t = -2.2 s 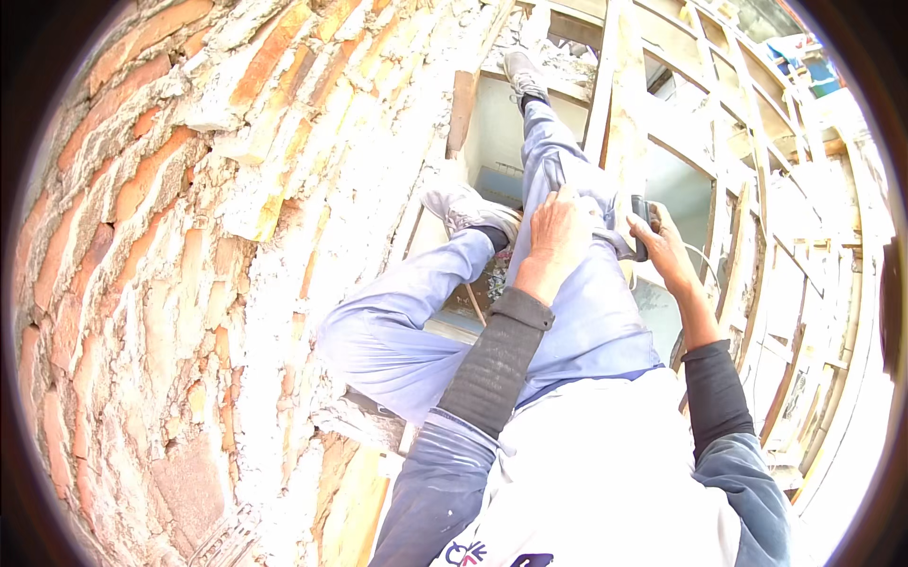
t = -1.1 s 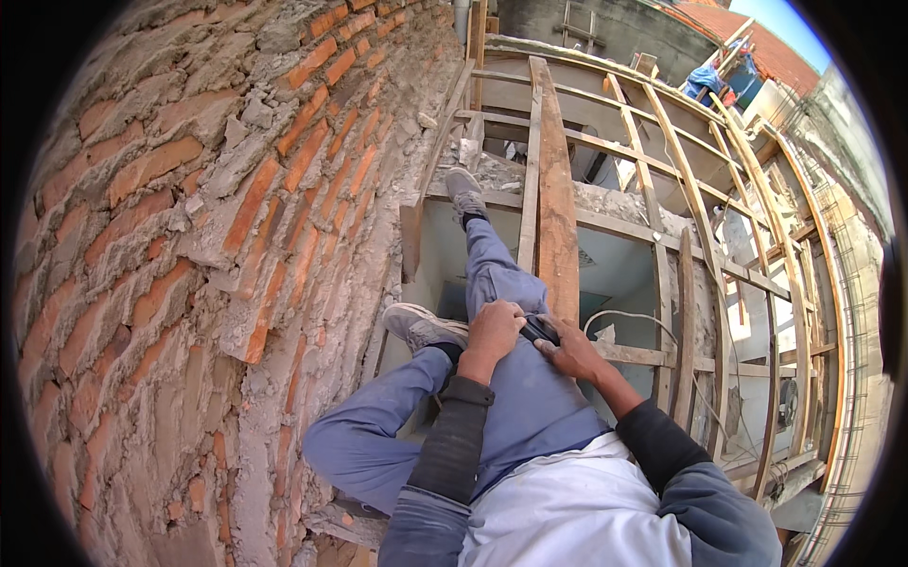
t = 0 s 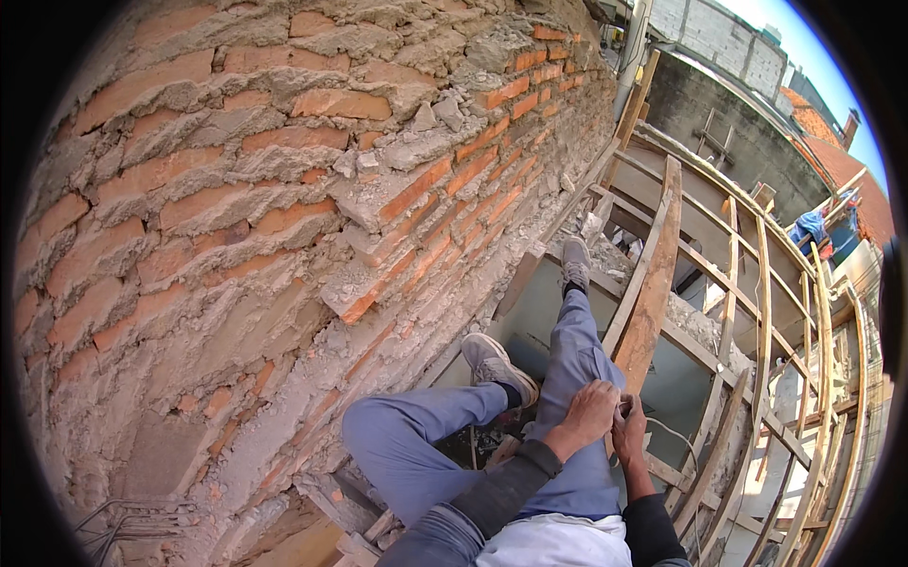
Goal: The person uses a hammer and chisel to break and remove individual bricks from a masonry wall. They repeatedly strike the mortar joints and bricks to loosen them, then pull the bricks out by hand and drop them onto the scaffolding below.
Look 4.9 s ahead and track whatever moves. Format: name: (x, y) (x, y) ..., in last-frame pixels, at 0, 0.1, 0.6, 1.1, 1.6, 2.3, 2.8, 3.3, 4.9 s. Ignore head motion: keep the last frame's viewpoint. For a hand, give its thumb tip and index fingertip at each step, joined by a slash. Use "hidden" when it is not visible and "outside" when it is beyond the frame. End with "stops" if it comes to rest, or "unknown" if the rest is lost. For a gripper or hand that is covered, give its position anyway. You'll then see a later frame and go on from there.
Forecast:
grey mortar chunk: (369, 191) (369, 191) (369, 191) (352, 167) (352, 163) (315, 235) (258, 533) (287, 566) (361, 543)
left hand: (611, 403)/(612, 400) (616, 406)/(617, 403) (472, 188)/(456, 167) (427, 164)/(419, 148) (417, 144)/(409, 131) (310, 212)/(283, 204) (250, 532)/(241, 539) (272, 566)/outside (374, 537)/(343, 536)
right hand: (610, 410)/(620, 400) (615, 397)/(623, 384) (583, 401)/(581, 369) (544, 395)/(547, 375) (543, 397)/(545, 376) (543, 393)/(544, 376) (542, 396)/(543, 378) (546, 390)/(546, 370) (508, 397)/(505, 383)

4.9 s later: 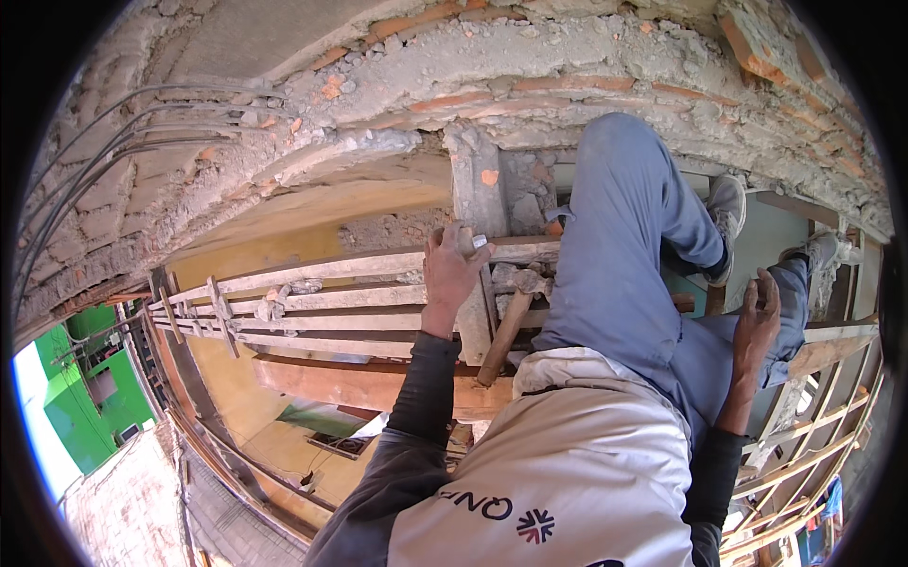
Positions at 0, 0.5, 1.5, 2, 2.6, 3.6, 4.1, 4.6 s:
wooden-handled hammer: (511, 320) (504, 329) (493, 309) (513, 282) (708, 275) (806, 319) (861, 367) (870, 393)
steel chisel: hidden hidden hidden hidden hidden (662, 289) (773, 256) (858, 199)
left hand: (492, 250)/(455, 221) (490, 268)/(435, 243) (466, 260)/(452, 242) (468, 259)/(441, 250) (478, 280)/(462, 279) (673, 281)/(673, 295) (784, 234)/(781, 260) unknown
right hand: (753, 286)/(760, 272) (505, 314)/(501, 299) (490, 292)/(501, 283) (500, 262)/(525, 226) (714, 264)/(702, 256) (807, 321)/(799, 306) (860, 365)/(858, 351) (871, 385)/(868, 375)

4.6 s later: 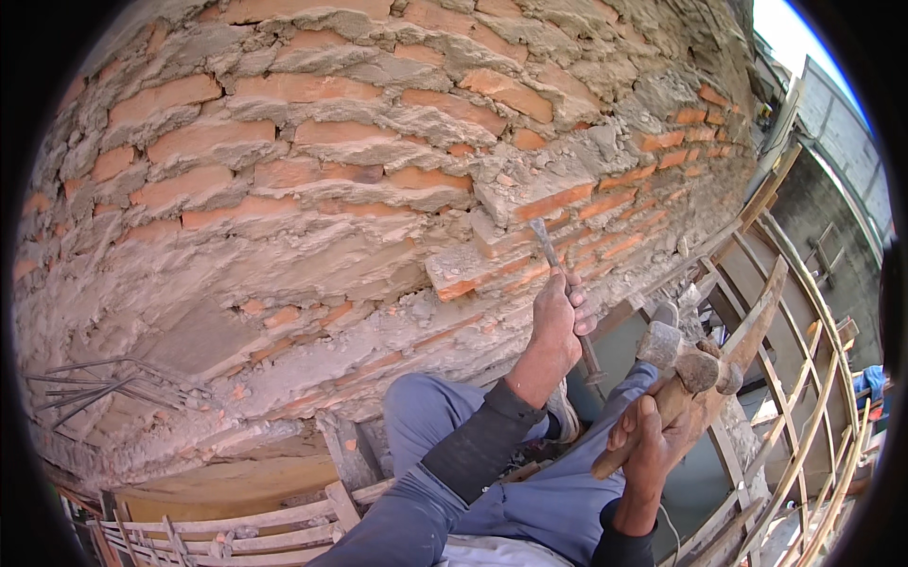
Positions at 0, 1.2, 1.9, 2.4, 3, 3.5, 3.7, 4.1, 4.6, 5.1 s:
wooden-handled hammer: (670, 397) (684, 436) (658, 412) (647, 406) (714, 487) (657, 438) (664, 423) (672, 428) (630, 409) (600, 391)
steel chisel: (566, 298) (577, 286) (575, 285) (579, 288) (578, 292) (586, 286) (574, 287) (575, 288) (560, 288) (561, 304)
left hand: (557, 270)/(576, 282) (560, 251)/(577, 263) (557, 253)/(575, 266) (560, 253)/(581, 265) (562, 247)/(580, 263) (565, 246)/(585, 262) (554, 245)/(573, 261) (555, 244)/(575, 261) (554, 256)/(570, 280) (556, 278)/(571, 301)
right hand: (649, 398)/(653, 392) (654, 415)/(657, 420) (631, 407)/(636, 412) (620, 395)/(628, 401) (669, 431)/(668, 434) (635, 412)/(635, 417) (642, 413)/(641, 422) (643, 411)/(647, 420) (606, 409)/(612, 413) (586, 380)/(588, 373)

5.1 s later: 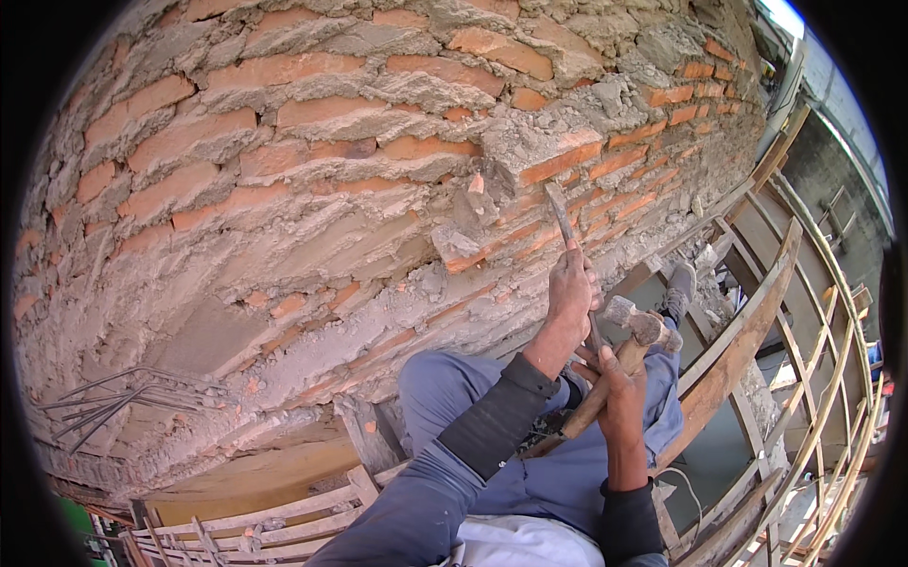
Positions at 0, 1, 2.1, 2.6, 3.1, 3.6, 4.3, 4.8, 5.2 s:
wooden-handled hammer: (621, 360) (618, 423) (619, 424) (626, 413) (612, 412) (589, 411) (548, 442) (615, 391) (615, 391)
steel chisel: (576, 269) (592, 374) (590, 378) (591, 376) (576, 393) (560, 407) (520, 437) (579, 391) (581, 393)
red clay brick: (555, 156) (556, 150) (380, 247) (318, 437) (331, 462) (334, 460) (326, 460) (318, 450) hidden
left hand: (570, 243)/(586, 266) (518, 180)/(525, 147) (389, 291)/(356, 261) (324, 446)/(327, 446) (332, 468)/(344, 466) (337, 466)/(352, 465) (333, 460)/(348, 459) (323, 446)/(334, 447) (308, 440)/(309, 454)
right hand: (606, 349)/(608, 342) (610, 415)/(609, 413) (614, 405)/(612, 406) (616, 396)/(613, 399) (603, 400)/(600, 403) (583, 417)/(580, 411) (538, 457)/(540, 443) (595, 391)/(596, 397) (598, 389)/(596, 397)

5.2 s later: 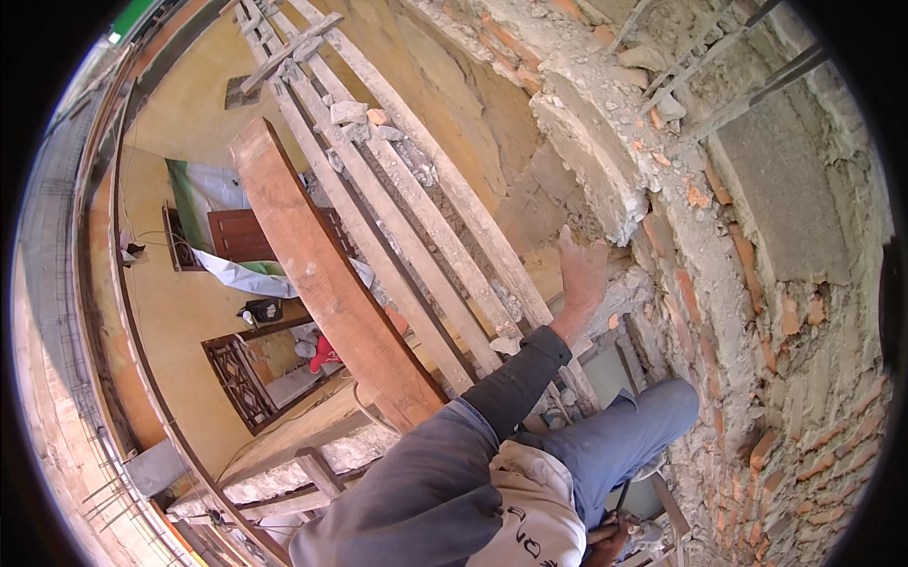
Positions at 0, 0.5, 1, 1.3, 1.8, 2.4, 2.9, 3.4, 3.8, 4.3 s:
wooden-handled hammer: (624, 530) (623, 531) (618, 540) (638, 538) outside outside outside outside outside outside
steel chisel: (621, 500) (622, 506) (641, 498) (672, 489) (717, 515) (722, 530) (721, 525) (721, 524) (723, 523) (713, 550)
left hand: (600, 244)/(565, 228) (692, 471)/(693, 466) (637, 498)/(626, 492) (677, 492)/(667, 497) (719, 516)/(709, 522) (731, 526)/(725, 535) (731, 523)/(724, 531) (733, 521)/(726, 529) (736, 520)/(728, 529) (725, 545)/(712, 556)
right hand: (626, 517)/(618, 513) (622, 524)/(615, 520) (624, 528)/(624, 522) (642, 531)/(643, 525) outside outside outside outside outside outside

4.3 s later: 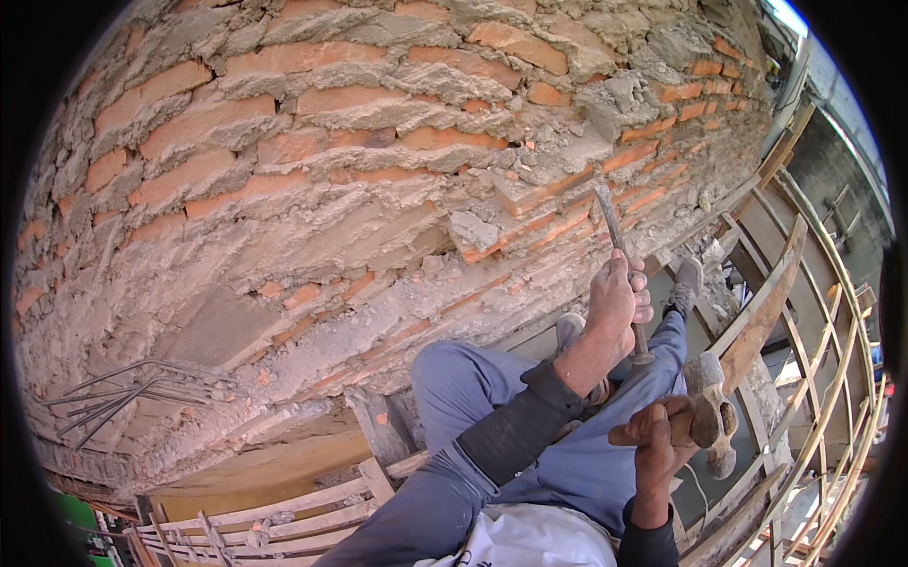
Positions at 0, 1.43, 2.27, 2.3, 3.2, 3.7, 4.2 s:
wooden-handled hammer: (687, 422) (702, 357) (667, 372) (660, 369) (635, 388) (627, 390) (627, 393)
steel chisel: (623, 272) (635, 223) (616, 226) (612, 227) (581, 225) (471, 210) (593, 247)
left hand: (614, 251)/(637, 267) (624, 202)/(641, 214) (611, 200)/(626, 219) (609, 203)/(624, 222) (585, 218)/(595, 234) (473, 222)/(468, 214) (585, 259)/(580, 237)
right hand: (658, 408)/(660, 416) (683, 353)/(685, 359) (646, 365)/(648, 369) (642, 369)/(644, 373) (621, 391)/(623, 393) (616, 392)/(616, 395) (616, 393)/(615, 398)

